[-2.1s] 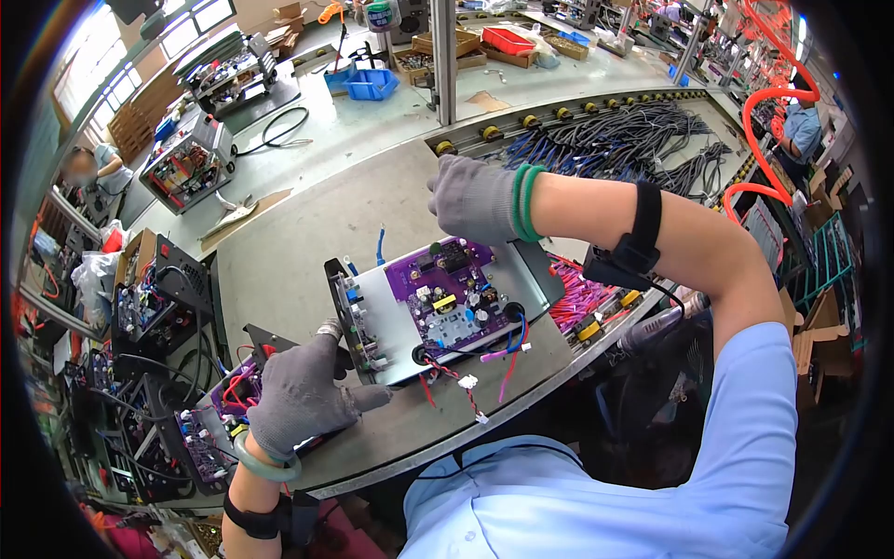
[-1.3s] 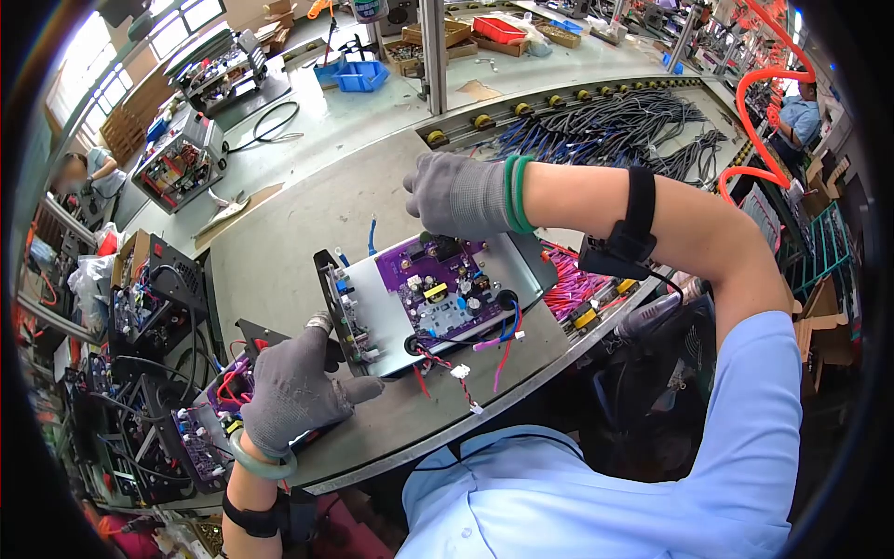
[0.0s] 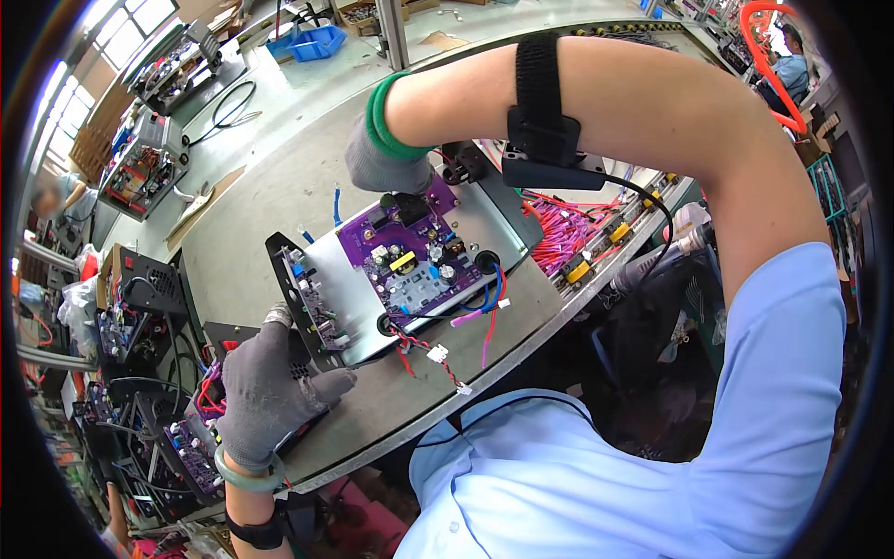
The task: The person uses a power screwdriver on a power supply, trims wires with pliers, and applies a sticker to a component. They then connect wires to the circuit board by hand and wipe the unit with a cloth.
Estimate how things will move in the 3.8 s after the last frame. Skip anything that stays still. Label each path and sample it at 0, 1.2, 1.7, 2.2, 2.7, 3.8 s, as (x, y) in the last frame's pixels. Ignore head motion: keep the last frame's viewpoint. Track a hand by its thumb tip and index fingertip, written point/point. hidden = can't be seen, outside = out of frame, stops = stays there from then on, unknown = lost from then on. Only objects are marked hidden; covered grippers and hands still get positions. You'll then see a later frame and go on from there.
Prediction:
blue wire with pink terminal sleeve: (493, 300) (487, 309) (456, 211) (445, 236) hidden hidden
red wire with pink terminal sleeve: (492, 326) (492, 326) (492, 326) (492, 326) (493, 309) (470, 305)
left hand: (352, 378)/(307, 323) (434, 345)/(426, 279) (450, 234)/(433, 219) (434, 236)/(431, 242) (474, 348)/(450, 308) (437, 344)/(437, 325)
right hand: (425, 171)/(414, 160) (502, 292)/(487, 289) (469, 212)/(475, 210) (454, 237)/(456, 227) (455, 231)/(446, 229) (453, 238)/(442, 238)

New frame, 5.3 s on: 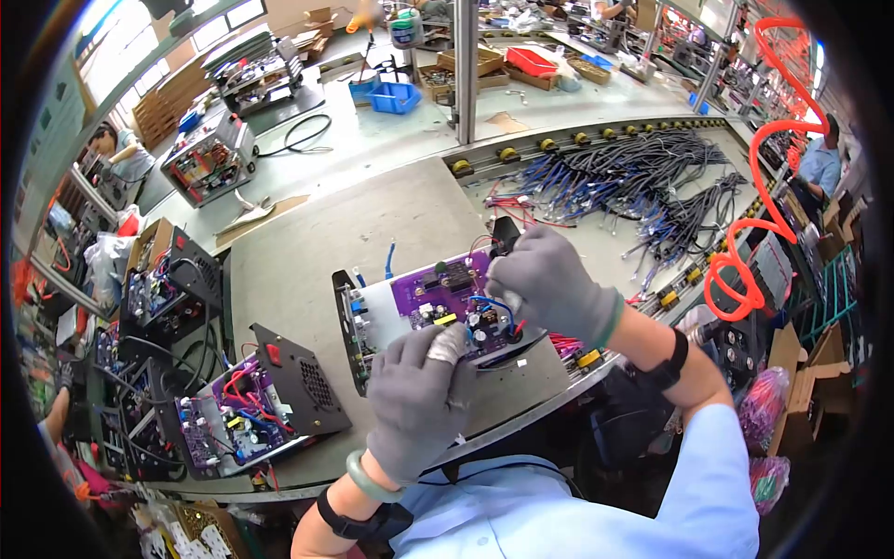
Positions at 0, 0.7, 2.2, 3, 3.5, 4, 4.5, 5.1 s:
blue wire with pink terminal sleeve: (492, 302) (476, 301) (466, 305) (489, 307) stops
red wire with pink terminal sleeve: (520, 328) hidden hidden (508, 311) (509, 330) (511, 322) (501, 310) (514, 321)
left hand: (477, 371)/(470, 339) (457, 386)/(454, 349) (454, 384)/(453, 352) (459, 387)/(460, 351) (497, 332)/(496, 350) (518, 368)/(525, 365) (477, 401)/(482, 355) (405, 434)/(401, 412)
right hand: (500, 287)/(503, 285) (481, 288)/(487, 286) (474, 291)/(477, 288) (501, 293)/(484, 279) (510, 336)/(497, 304) (500, 289)/(510, 290) (492, 290)/(499, 288) (488, 290)/(484, 285)

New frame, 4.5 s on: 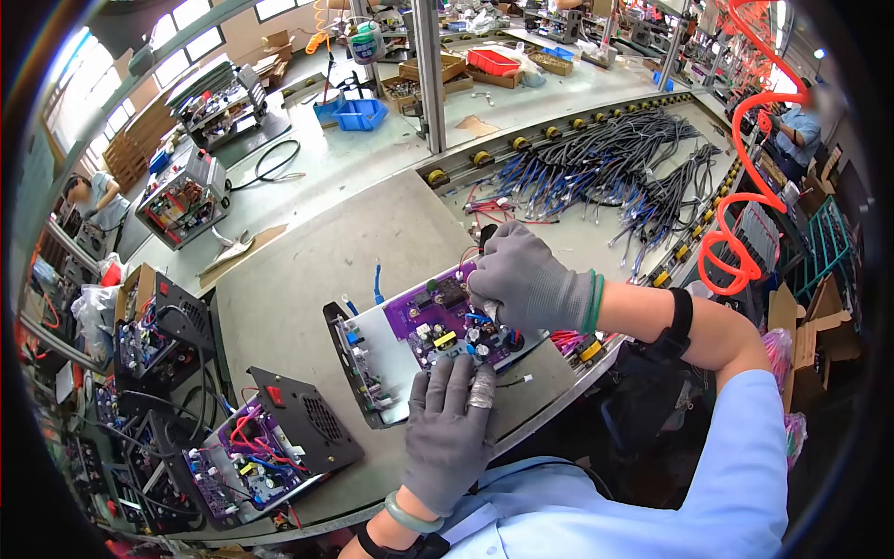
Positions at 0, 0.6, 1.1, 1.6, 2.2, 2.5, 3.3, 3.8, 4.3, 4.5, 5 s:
thin black wire with white connector: (510, 383) (510, 383) (472, 386) (479, 444) (415, 382) (392, 353) (403, 381) (400, 385) (396, 390) stops
red and black wires with white connectors: hidden (448, 424) (450, 422) (454, 422) (411, 434) (396, 363) (418, 437) (423, 438) (425, 438) (413, 432) (387, 358)
left hand: (489, 414)/(488, 369) (423, 459)/(415, 437) (442, 432)/(459, 419) (483, 427)/(507, 421) (400, 455)/(391, 466) (374, 326)/(364, 333) (409, 452)/(399, 444) (416, 447)/(415, 439) (417, 449)/(414, 441) (403, 453)/(398, 448) (358, 335)/(349, 334)
right hand: (487, 301)/(495, 297) (483, 301)/(479, 297) (507, 392)/(497, 379) (513, 467)/(501, 452) (420, 391)/(418, 395) (413, 398)/(404, 392) (420, 396)/(421, 390) (409, 399)/(411, 392) (408, 394)/(411, 388) (420, 386)/(417, 380) (438, 402)/(407, 373)

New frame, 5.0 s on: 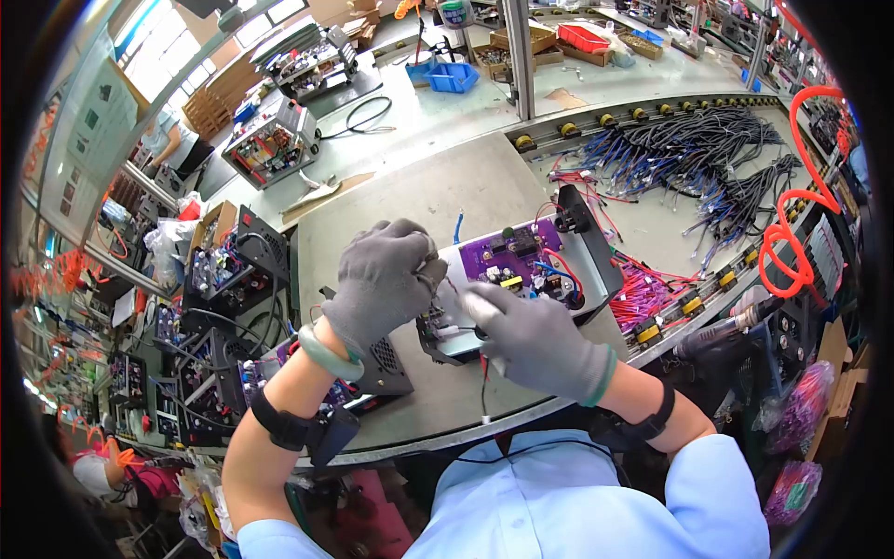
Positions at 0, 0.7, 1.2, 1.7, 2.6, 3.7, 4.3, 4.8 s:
red and black wires with white connectors: (454, 291) (421, 293) (464, 290) (453, 277) (440, 288) (469, 304) stops
left hand: (432, 265)/(423, 264) (436, 326)/(427, 242) (414, 243)/(408, 208) (414, 247)/(411, 252) (428, 293)/(434, 291) (435, 318)/(425, 302) (433, 316)/(426, 299) (431, 313)/(417, 297)
right hand: (494, 340)/(470, 307) (434, 305)/(429, 308) (442, 270)/(440, 286) (455, 273)/(445, 262) (449, 289)/(450, 284) (436, 277)/(445, 280) (440, 281)/(445, 285) (443, 280)/(445, 286)

